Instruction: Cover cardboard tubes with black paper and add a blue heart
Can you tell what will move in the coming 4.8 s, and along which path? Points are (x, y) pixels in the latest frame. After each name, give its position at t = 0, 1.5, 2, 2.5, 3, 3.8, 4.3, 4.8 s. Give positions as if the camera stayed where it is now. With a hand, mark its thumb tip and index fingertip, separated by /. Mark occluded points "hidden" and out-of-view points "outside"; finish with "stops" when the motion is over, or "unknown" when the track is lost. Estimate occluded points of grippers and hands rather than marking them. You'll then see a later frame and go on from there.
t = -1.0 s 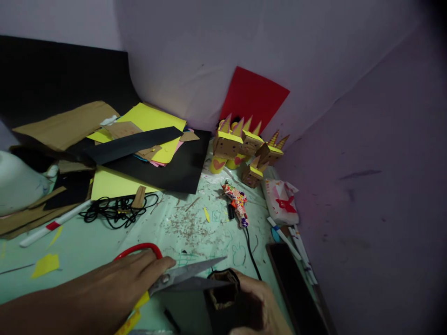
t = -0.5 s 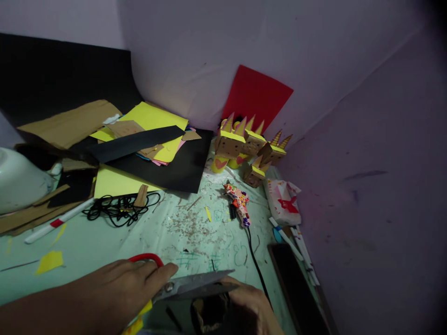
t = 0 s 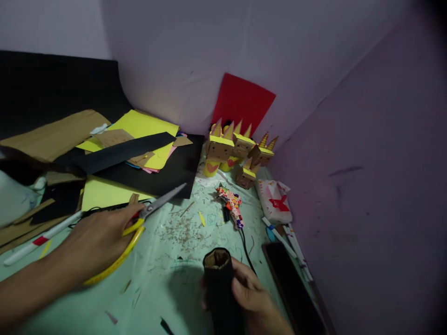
black paper-covered cardboard tube: (223, 296) (198, 252) (189, 227) (208, 228) (192, 229) (194, 228) (192, 218) (128, 172)
right hand: (234, 290)/(211, 273) (184, 284)/(181, 254) (181, 263)/(179, 245) (193, 241)/(192, 223) (191, 238)/(187, 239) (213, 220)/(213, 240) (189, 247)/(190, 225) (224, 191)/(237, 175)

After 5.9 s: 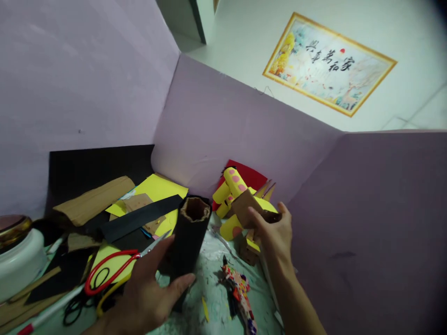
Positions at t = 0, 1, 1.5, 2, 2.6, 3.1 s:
black paper-covered cardboard tube: hidden (234, 249) (227, 259) (231, 260) (229, 252) (225, 249)
yellow cardboard animal figure with pink heart: (246, 207) (282, 191) (273, 194) (281, 197) (295, 196) (297, 194)
right hand: (250, 207)/(279, 203) (303, 190)/(330, 178) (286, 192)/(319, 177) (290, 191)/(321, 176) (295, 189)/(320, 179) (297, 191)/(319, 179)

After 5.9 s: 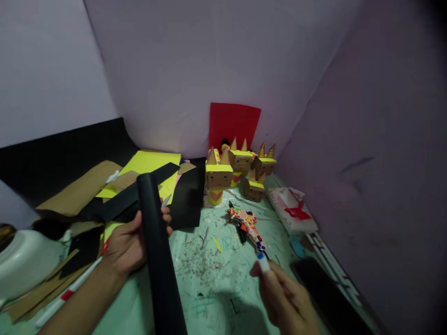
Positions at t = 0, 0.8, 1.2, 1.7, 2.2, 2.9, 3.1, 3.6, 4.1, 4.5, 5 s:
black paper-covered cardboard tube: (159, 261) (161, 259) (159, 258) (160, 266) (161, 249) (163, 233) (164, 233) (164, 232) (165, 232) (166, 234) (172, 241)
white marker with blue tip: (269, 277) (248, 329) outside outside (237, 248) (208, 204) (207, 204) (205, 208) (205, 212) (223, 200) (213, 207)
small white marker cap: (263, 262) (236, 275) (227, 324) (223, 265) stops
left hand: (148, 213)/(160, 202) (147, 214)/(164, 205) (148, 211)/(164, 203) (152, 217)/(163, 205) (154, 223)/(171, 209) (156, 222)/(171, 210) (157, 222)/(173, 210) (158, 223)/(172, 209) (159, 224)/(173, 210) (159, 222)/(175, 210) (170, 226)/(179, 218)
right hand: (256, 264)/(244, 278) (232, 272)/(225, 284) (228, 318)/outside (222, 319)/(216, 304) (226, 250)/(214, 221) (192, 197)/(191, 212) (191, 196)/(189, 212) (186, 202)/(186, 215) (183, 208)/(183, 218) (204, 192)/(202, 207) (197, 203)/(195, 214)

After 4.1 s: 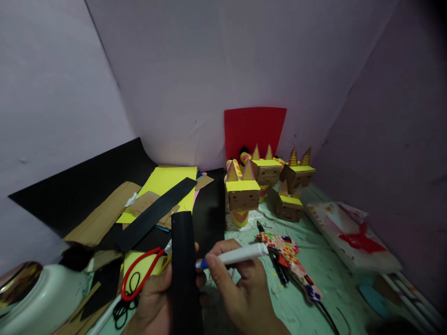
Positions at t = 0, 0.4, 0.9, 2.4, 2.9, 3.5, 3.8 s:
black paper-covered cardboard tube: (184, 282) (186, 282) (195, 289) (190, 291) (185, 291) (184, 276) (199, 288)
yellow cardboard animal figure with pink heart: (242, 195) (242, 195) (242, 195) (242, 195) (239, 190) (247, 195) (261, 199)
white marker with blue tip: (234, 256) (258, 244) (244, 250) (289, 220) (250, 187) (292, 176) (339, 174)
left hand: (177, 269)/(192, 248) (177, 264)/(196, 247) (191, 266)/(200, 253) (182, 252)/(193, 249) (179, 251)/(186, 245) (178, 244)/(186, 235) (197, 243)/(202, 222)
right hand: (205, 252)/(205, 262) (231, 234)/(230, 251) (222, 245)/(220, 259) (260, 215)/(277, 197) (223, 196)/(261, 170) (252, 176)/(301, 152) (281, 172)/(337, 146)

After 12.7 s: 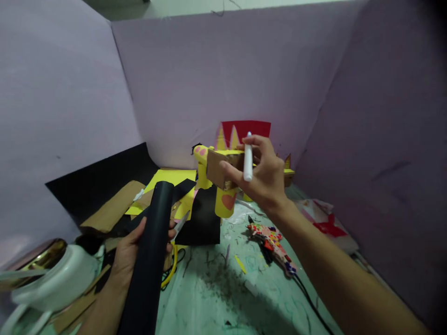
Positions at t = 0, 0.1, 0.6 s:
yellow cardboard animal figure with pink heart: (223, 171) (231, 176) (231, 185)
white marker with blue tip: (248, 158) (260, 168) (249, 189)
right hand: (223, 165)/(242, 142) (234, 174)/(254, 152) (231, 189)/(248, 174)

